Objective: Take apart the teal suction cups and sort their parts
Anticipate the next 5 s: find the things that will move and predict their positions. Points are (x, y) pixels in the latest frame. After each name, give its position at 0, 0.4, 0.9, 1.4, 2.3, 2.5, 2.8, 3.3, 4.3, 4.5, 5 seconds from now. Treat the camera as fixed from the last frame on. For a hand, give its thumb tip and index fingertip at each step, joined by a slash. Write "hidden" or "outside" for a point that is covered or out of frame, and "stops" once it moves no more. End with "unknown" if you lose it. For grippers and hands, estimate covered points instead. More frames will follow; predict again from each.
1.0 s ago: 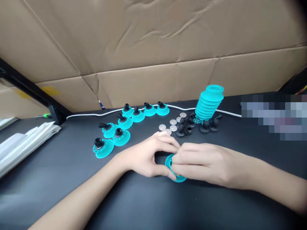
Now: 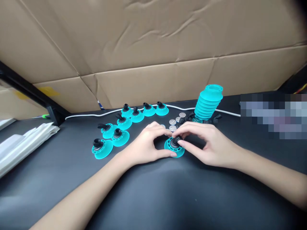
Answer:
right hand: (180, 143)/(173, 138) (178, 142)/(171, 136) (177, 146)/(168, 136) (178, 147)/(169, 140) (182, 135)/(175, 134) (178, 139)/(172, 134) (175, 147)/(168, 136) (179, 145)/(168, 133) (180, 146)/(169, 136) (179, 143)/(171, 134) (177, 142)/(170, 134)

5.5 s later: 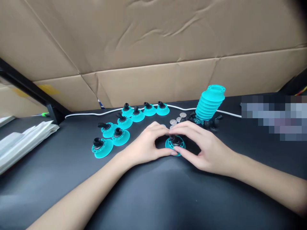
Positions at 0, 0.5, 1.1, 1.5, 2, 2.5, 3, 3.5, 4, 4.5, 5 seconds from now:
black plastic knob: (176, 139) (177, 140) (176, 139) (176, 138) (175, 138) (175, 138) (176, 140) (178, 139) (199, 140) (189, 137) (180, 134)
right hand: (179, 146)/(169, 135) (182, 145)/(169, 136) (181, 145)/(170, 135) (180, 143)/(171, 133) (181, 144)/(170, 131) (179, 146)/(169, 133) (181, 145)/(168, 136) (180, 145)/(168, 135) (193, 145)/(186, 141) (190, 140)/(183, 134) (190, 135)/(181, 135)

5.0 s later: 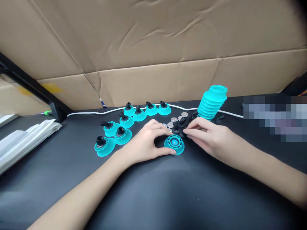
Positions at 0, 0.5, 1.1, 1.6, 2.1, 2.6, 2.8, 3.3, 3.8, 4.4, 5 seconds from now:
teal suction cup: (174, 145) (175, 145) (177, 144) (179, 149) (179, 148) (179, 148) (179, 148) (180, 148) (179, 148) (179, 145) (187, 127)
left hand: (176, 155)/(176, 137) (175, 157)/(176, 138) (167, 145)/(179, 137) (169, 154)/(180, 154) (173, 154)/(180, 153) (173, 154)/(181, 153) (173, 153)/(180, 153) (173, 153)/(181, 154) (173, 154)/(181, 153) (174, 151)/(177, 150) (180, 137)/(180, 133)
right hand: (193, 135)/(184, 134) (191, 134)/(180, 128) (186, 148)/(181, 143) (188, 158)/(179, 157) (188, 155)/(180, 157) (188, 156)/(178, 156) (189, 156)/(179, 156) (189, 154)/(182, 156) (188, 155)/(180, 156) (189, 154)/(178, 152) (192, 135)/(184, 118)

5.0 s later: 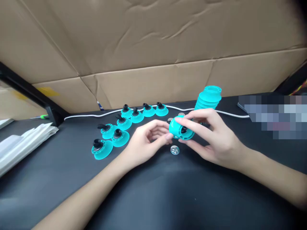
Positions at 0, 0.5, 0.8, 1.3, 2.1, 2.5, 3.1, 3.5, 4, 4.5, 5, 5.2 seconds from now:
teal suction cup: (181, 128) (219, 87) (215, 87) stops
round metal disc: (175, 150) (173, 147) (168, 138) (168, 137) (168, 137) (168, 137) (168, 137) (168, 137) hidden hidden hidden hidden
teal suction cup: (162, 111) (162, 111) (162, 111) (162, 111) (162, 111) (163, 112) (164, 134) (165, 151) (173, 149) stops
black plastic knob: (160, 105) (160, 105) (160, 105) (160, 105) (160, 105) (162, 107) (163, 125) (164, 147) (174, 144) stops
left hand: (175, 139)/(175, 134) (173, 148)/(177, 148) (167, 138)/(171, 138) (162, 130)/(164, 119) (158, 124)/(163, 112) (160, 106)/(166, 108) (165, 128)/(162, 126) (167, 161)/(169, 141) (178, 160)/(177, 143) (179, 159)/(177, 144) (179, 162)/(177, 146) (178, 162)/(177, 146)
right hand: (187, 136)/(178, 120) (214, 98)/(211, 80) (217, 91)/(214, 79) (213, 94)/(206, 85) (192, 135)/(178, 128) (183, 157)/(168, 150) (185, 148)/(179, 149) (186, 144)/(189, 150) (179, 153)/(177, 146) (178, 149)/(178, 148) (180, 149)/(173, 144) (180, 147)/(173, 143)

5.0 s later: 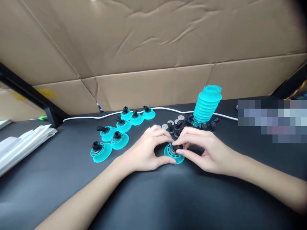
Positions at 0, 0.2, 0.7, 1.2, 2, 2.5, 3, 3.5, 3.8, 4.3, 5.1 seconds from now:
right hand: (180, 152)/(173, 147) (180, 150)/(172, 146) (177, 150)/(170, 143) (176, 153)/(169, 145) (179, 150)/(174, 145) (177, 152)/(168, 143) (181, 153)/(170, 155) (182, 149)/(173, 147) (183, 146)/(175, 143) (181, 149)/(174, 144) (178, 155)/(167, 143)

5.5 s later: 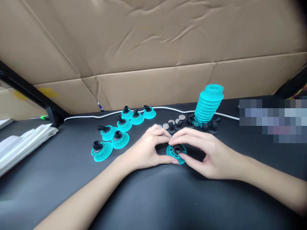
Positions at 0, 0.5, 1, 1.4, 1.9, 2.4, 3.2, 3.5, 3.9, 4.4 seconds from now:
black plastic knob: (178, 149) (179, 148) (178, 147) (177, 147) (178, 149) (178, 147) (193, 139) (192, 142) (191, 137) (193, 133)
right hand: (180, 155)/(169, 147) (180, 155)/(171, 145) (182, 153)/(170, 142) (180, 156)/(170, 144) (182, 155)/(169, 147) (180, 155)/(170, 146) (190, 145)/(189, 141) (193, 146)/(189, 144) (195, 139)/(191, 140) (197, 132)/(194, 135)

